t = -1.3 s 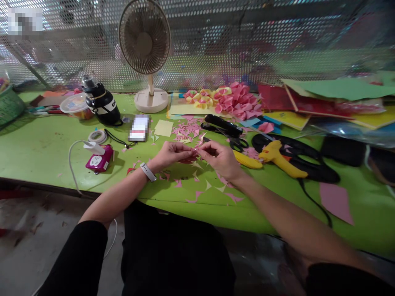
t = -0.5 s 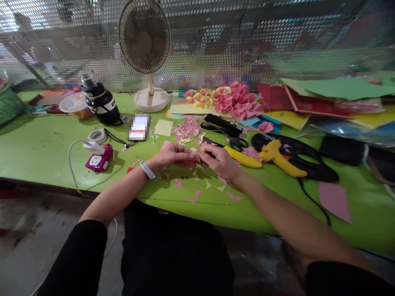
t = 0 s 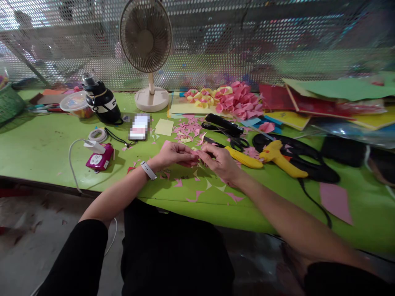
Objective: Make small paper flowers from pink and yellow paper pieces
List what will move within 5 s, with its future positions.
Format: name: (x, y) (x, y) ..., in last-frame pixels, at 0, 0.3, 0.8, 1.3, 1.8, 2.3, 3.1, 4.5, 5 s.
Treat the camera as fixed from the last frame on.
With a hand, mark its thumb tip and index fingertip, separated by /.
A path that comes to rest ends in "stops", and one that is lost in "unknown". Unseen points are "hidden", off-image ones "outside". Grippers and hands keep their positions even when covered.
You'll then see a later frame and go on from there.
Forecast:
pink paper petal piece: (196, 155) (196, 155) (196, 154) (194, 154) (195, 156) (197, 155) (180, 134) (184, 135) (186, 140)
black-handled scissors: (235, 141) (235, 141) (235, 141) (235, 141) (235, 141) (235, 141) hidden (199, 150) (199, 150)
left hand: (198, 159)/(196, 158) (199, 158)/(196, 158) (198, 157)/(196, 157) (199, 157)/(195, 159) (198, 162)/(194, 165) (195, 158)/(194, 159) (183, 134)/(182, 136) (183, 134)/(183, 136) (186, 137)/(186, 140)

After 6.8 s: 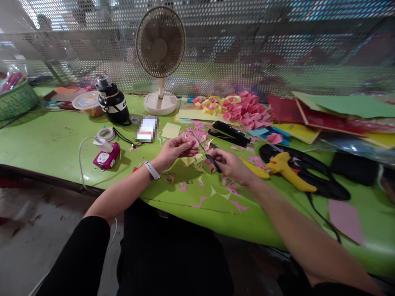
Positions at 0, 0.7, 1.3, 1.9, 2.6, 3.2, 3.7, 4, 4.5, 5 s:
black-handled scissors: (207, 155) (208, 156) (210, 156) (213, 157) (211, 158) (211, 157) (210, 156) (216, 146) (236, 150) (248, 152)
right hand: (201, 163)/(210, 162) (202, 162)/(210, 163) (203, 162)/(211, 163) (205, 164)/(212, 164) (203, 164)/(210, 164) (205, 161)/(212, 166) (205, 162)/(210, 166) (209, 156)/(215, 158) (235, 153)/(241, 153) (248, 153)/(251, 156)

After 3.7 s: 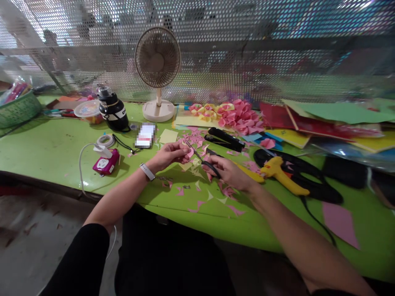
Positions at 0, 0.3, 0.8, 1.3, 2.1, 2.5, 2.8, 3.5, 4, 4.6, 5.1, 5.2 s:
pink paper petal piece: (189, 152) (190, 152) (191, 150) (189, 152) (191, 150) (190, 148) (188, 148) (196, 157) (202, 158) (201, 162) stops
yellow paper petal piece: (186, 166) (186, 166) (186, 166) (186, 166) (186, 166) (186, 166) (187, 169) (201, 159) (198, 155) (198, 158) stops
black-handled scissors: (204, 162) (209, 152) (231, 155) (242, 157) (239, 156) (235, 156) stops
left hand: (190, 151)/(187, 153) (190, 150)/(187, 152) (187, 149)/(190, 151) (191, 152)/(186, 151) (189, 150)/(188, 151) (188, 148)/(185, 150) (188, 147)/(184, 150) (197, 158)/(196, 157) (196, 157)/(196, 152) (194, 157)/(197, 147) (199, 162)/(198, 148) (198, 163)/(198, 148)
right hand: (200, 167)/(206, 171) (205, 161)/(211, 163) (231, 158)/(236, 158) (243, 159)/(246, 161) (243, 160)/(245, 159) (208, 159)/(205, 151) (191, 172)/(187, 168) (205, 162)/(201, 160) (199, 161)/(203, 161) (201, 166)/(204, 166) stops

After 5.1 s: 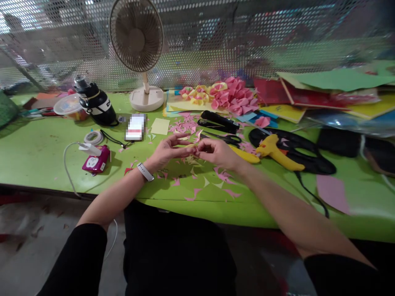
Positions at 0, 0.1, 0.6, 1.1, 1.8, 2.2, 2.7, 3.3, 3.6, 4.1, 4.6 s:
pink paper petal piece: (195, 151) (195, 151) (193, 146) (193, 148) (190, 149) (190, 148) (189, 148) (190, 148) (188, 149) stops
left hand: (191, 151)/(190, 136) (190, 151)/(189, 136) (187, 147)/(187, 135) (188, 149)/(188, 146) (190, 150)/(188, 150) (189, 151)/(188, 150) (188, 151)/(186, 151) (187, 151)/(184, 150) (184, 151)/(181, 151) stops
right hand: (193, 156)/(198, 155) (192, 155)/(198, 155) (193, 151)/(197, 150) (193, 149)/(195, 142) (192, 151)/(192, 143) (192, 149)/(193, 142) (192, 150)/(192, 142) (192, 150)/(192, 142) (192, 153)/(190, 145) (247, 129)/(244, 126) (268, 147)/(272, 142)

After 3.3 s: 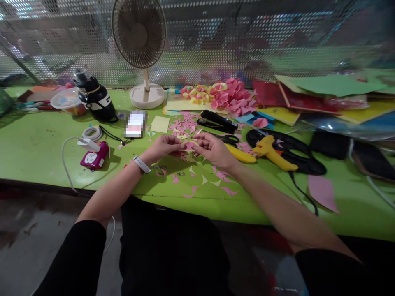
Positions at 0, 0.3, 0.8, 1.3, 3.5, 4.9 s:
pink paper petal piece: (189, 146) (188, 147) (185, 146) (185, 145) (189, 150) (185, 155)
yellow paper petal piece: (192, 143) (191, 143) (190, 145) (191, 145) (195, 151) hidden
black stapler: (217, 122) (217, 122) (217, 122) (217, 122) (217, 122) (204, 161)
left hand: (187, 148)/(184, 148) (183, 148)/(180, 149) (181, 147)/(178, 147) (182, 147)/(179, 147) (186, 151)/(183, 151) (187, 156)/(183, 157)
right hand: (192, 147)/(191, 140) (192, 150)/(189, 143) (245, 129)/(243, 125) (265, 147)/(268, 142) (177, 110)/(179, 108) (205, 163)/(200, 156)

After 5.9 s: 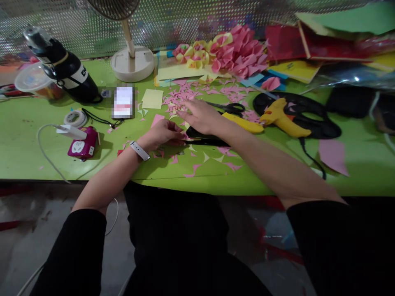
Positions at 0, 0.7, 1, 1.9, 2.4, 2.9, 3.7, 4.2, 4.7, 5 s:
pink paper petal piece: (185, 137) (183, 137) (182, 138) (183, 137) hidden hidden (184, 137) (176, 131) hidden hidden
black stapler: (207, 137) (204, 138) (204, 138) (204, 138) (201, 139) (199, 139) (211, 138) (214, 134) (228, 135) (213, 136)
left hand: (188, 137)/(181, 135) (187, 137)/(181, 136) (186, 137)/(180, 136) (186, 138)/(181, 137) (176, 124)/(175, 125) (174, 130)/(176, 129) (183, 138)/(181, 132) (173, 132)/(171, 132) (197, 127)/(194, 122) (199, 136)/(189, 134)
right hand: (174, 112)/(174, 104) (173, 117)/(170, 110) (174, 117)/(171, 112) (175, 117)/(173, 113) (174, 120)/(170, 114) (175, 118)/(172, 111) (194, 145)/(191, 132) (199, 135)/(198, 128) (203, 123)/(201, 123) (191, 131)/(189, 126)

